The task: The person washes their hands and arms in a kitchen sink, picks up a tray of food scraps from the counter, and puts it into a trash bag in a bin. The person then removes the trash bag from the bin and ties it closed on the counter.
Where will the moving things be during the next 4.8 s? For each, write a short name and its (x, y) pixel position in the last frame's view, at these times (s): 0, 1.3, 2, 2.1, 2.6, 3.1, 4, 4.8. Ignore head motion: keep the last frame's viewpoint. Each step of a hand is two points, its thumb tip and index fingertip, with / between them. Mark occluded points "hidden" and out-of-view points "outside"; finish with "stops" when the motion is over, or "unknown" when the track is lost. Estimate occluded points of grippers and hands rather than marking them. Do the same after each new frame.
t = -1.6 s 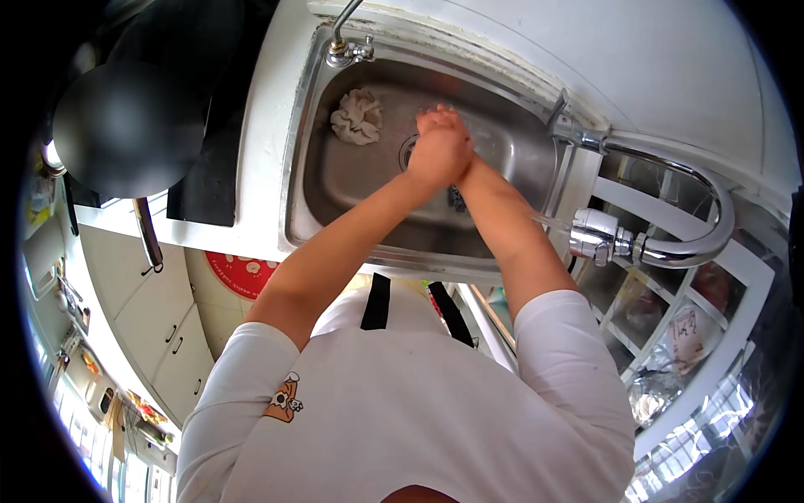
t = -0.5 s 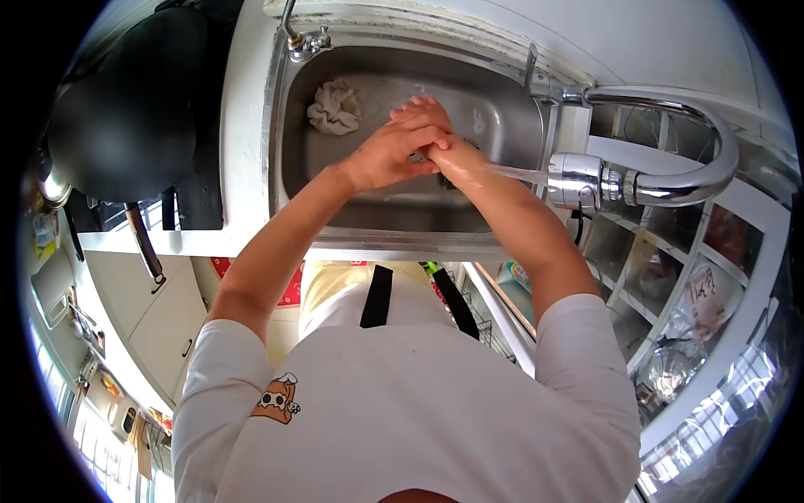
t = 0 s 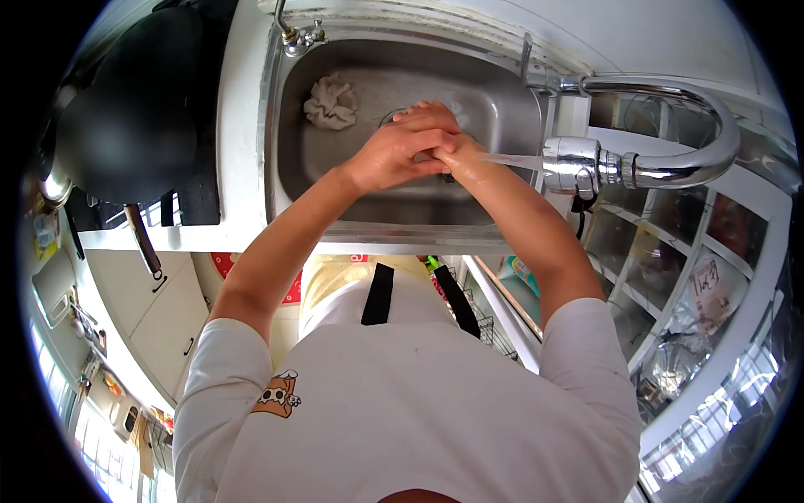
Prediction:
left hand: (435, 165)/(447, 149) (441, 180)/(441, 162) (429, 191)/(439, 173) (428, 190)/(441, 171) (431, 195)/(431, 173) (437, 147)/(434, 111) (463, 154)/(458, 154) (217, 332)/(217, 314)
right hand: (400, 141)/(399, 123) (403, 150)/(398, 119) (380, 121)/(379, 97) (383, 124)/(383, 100) (385, 125)/(385, 99) (427, 94)/(428, 82) (481, 107)/(470, 98) (392, 142)/(393, 119)

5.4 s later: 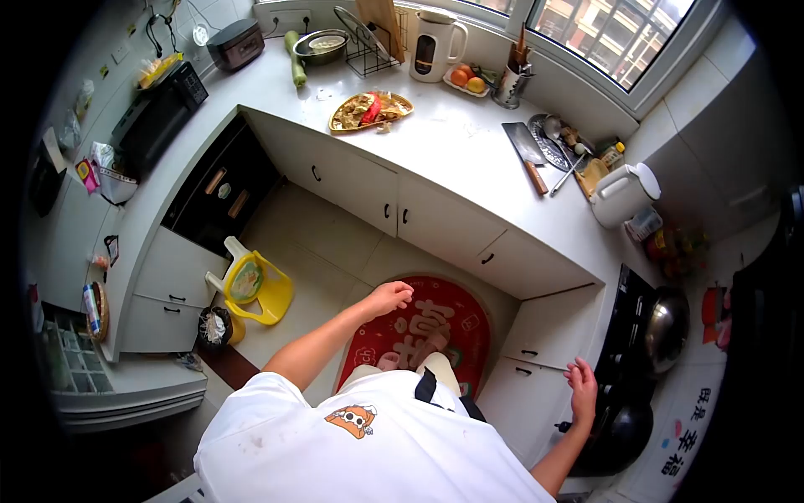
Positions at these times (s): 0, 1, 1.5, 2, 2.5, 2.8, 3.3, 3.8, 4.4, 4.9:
gold plastic tray of food scraps: (371, 112) (371, 112) (366, 114) (339, 134) (251, 214) (205, 268) (199, 294) (220, 299) (227, 302) (215, 325)
left hand: (410, 292)/(412, 291) (332, 124)/(325, 126) (332, 130)/(330, 129) (304, 157)/(305, 152) (218, 251)/(222, 249) (188, 340)/(197, 338) (212, 367)/(216, 369) (234, 348)/(235, 351) (247, 356)/(248, 358) (199, 345)/(198, 346)
right hand: (575, 369)/(576, 360) (384, 131)/(381, 123) (390, 112)/(388, 108) (387, 95)/(388, 92) (272, 178)/(270, 183) (211, 245)/(211, 250) (201, 282)/(202, 284) (222, 292)/(226, 291) (231, 295)/(234, 297) (223, 320)/(224, 316)

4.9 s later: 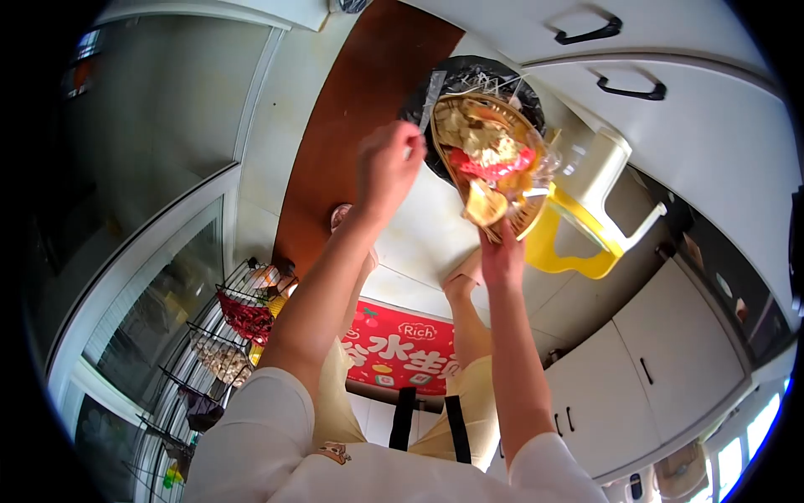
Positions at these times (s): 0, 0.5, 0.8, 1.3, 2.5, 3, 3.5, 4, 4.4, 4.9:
gold plastic tray of food scraps: (490, 160) (492, 153) (487, 154) (492, 162) (432, 299) (432, 321) (426, 333) (402, 328) (425, 340) (429, 322)
black trash bag: (475, 113) (467, 116) (468, 117) (483, 142) (426, 278) (426, 303) (420, 312) (399, 317) (417, 321) (423, 304)
small yellow trash bin: (490, 202) (490, 202) (490, 202) (490, 202) (405, 219) (407, 252) (413, 257) (421, 263) stops
left hand: (417, 139)/(413, 138) (439, 66)/(423, 58) (455, 61)/(444, 61) (467, 81)/(474, 75) (357, 294)/(363, 291) (378, 313)/(382, 309) (372, 325)/(375, 320) (368, 299)/(366, 288) (368, 336)/(373, 333) (361, 313)/(365, 311)
right hand: (505, 222)/(516, 206) (528, 213)/(509, 202) (512, 188)/(497, 183) (536, 214)/(524, 224) (486, 341)/(487, 333) (465, 349)/(466, 346) (457, 371)/(458, 370) (423, 391)/(427, 383) (455, 378)/(456, 377) (467, 370)/(466, 366)

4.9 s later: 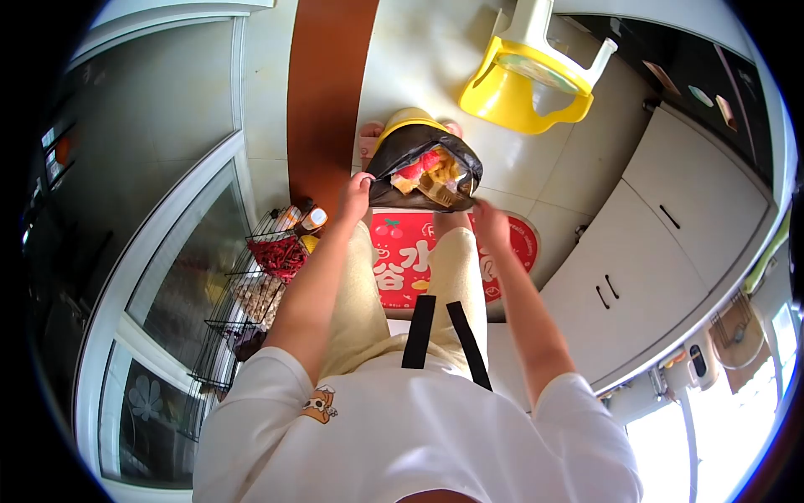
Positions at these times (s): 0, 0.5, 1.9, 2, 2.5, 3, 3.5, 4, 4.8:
gold plastic tray of food scraps: (431, 176) (425, 174) (417, 192) (417, 191) (412, 192) (435, 202) (426, 248) (544, 401) (624, 482)
black trash bag: (423, 169) (413, 167) (412, 179) (411, 179) (408, 178) (424, 180) (419, 213) (544, 333) (631, 480)
left hand: (367, 178)/(371, 178) (359, 172)/(352, 164) (377, 181)/(369, 190) (377, 182)/(370, 190) (370, 182)/(364, 190) (395, 198)/(388, 206) (376, 243)/(365, 254) (521, 433)/(497, 425) (652, 483)/(648, 481)
right hand: (475, 203)/(476, 205) (457, 148)/(447, 163) (450, 188)/(449, 182) (446, 185)/(446, 184) (443, 185)/(439, 179) (463, 192)/(461, 188) (473, 236)/(467, 234) (597, 351)/(584, 342) (626, 477)/(633, 471)

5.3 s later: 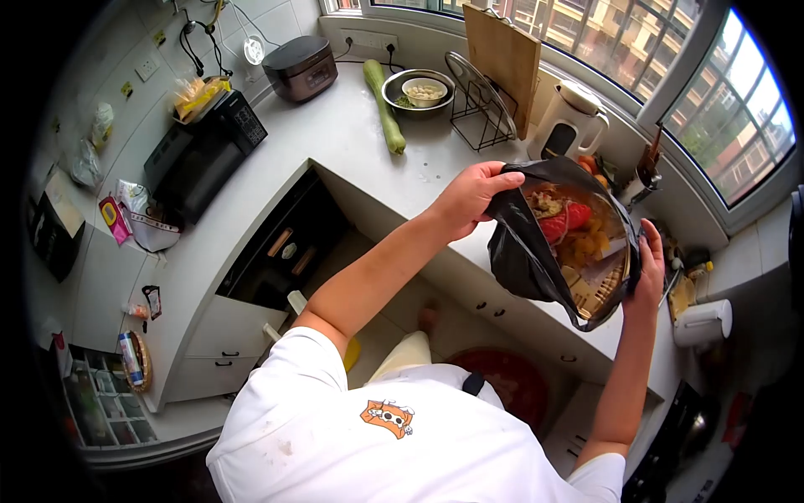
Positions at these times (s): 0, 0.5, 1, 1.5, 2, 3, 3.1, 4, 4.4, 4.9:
gold plastic tray of food scraps: (580, 249) (571, 183) (580, 182) (562, 156) (578, 177) hidden hidden hidden hidden hidden
black trash bag: (562, 241) (563, 173) (576, 178) (576, 167) (562, 180) (586, 197) (589, 189) (585, 196) stops
left hand: (519, 175)/(519, 182) (529, 136)/(529, 142) (541, 148)/(536, 148) (522, 128)/(520, 128) (561, 144)/(566, 150) (602, 204)/(609, 175) (597, 194)/(604, 177) (593, 199)/(588, 152) (582, 172)/(590, 160) (580, 157)/(585, 167)
right hand: (643, 238)/(643, 220) (624, 200)/(622, 190) (614, 231)/(609, 231) (653, 205)/(651, 199) (597, 176)/(599, 176) (589, 184)/(589, 166) (593, 192)/(590, 167) (603, 174)/(604, 160) (608, 167)/(610, 154) (603, 162)/(606, 154)

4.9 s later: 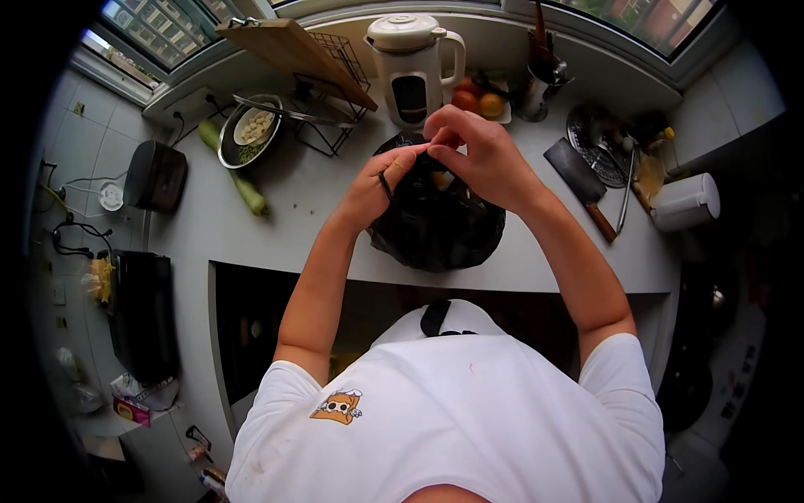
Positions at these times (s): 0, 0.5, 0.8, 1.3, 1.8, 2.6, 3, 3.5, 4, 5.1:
black trash bag: (437, 211) (429, 209) (436, 208) (436, 206) (438, 205) (442, 198) (454, 201) (458, 197) (437, 195) (441, 198)
left hand: (409, 150)/(430, 147) (419, 163)/(434, 155) (409, 181)/(418, 172) (405, 164)/(398, 161) (406, 182)/(393, 192) (423, 118)/(418, 105) (428, 162)/(428, 129) (402, 162)/(400, 152) (334, 173)/(354, 151) (466, 203)/(486, 188)
right hand: (439, 148)/(437, 134) (438, 189)/(446, 173) (446, 166)/(443, 148) (405, 151)/(402, 136) (429, 131)/(426, 123) (449, 128)/(450, 119) (455, 131)/(457, 119) (543, 161)/(542, 157) (534, 142)/(525, 152) (470, 203)/(463, 189)

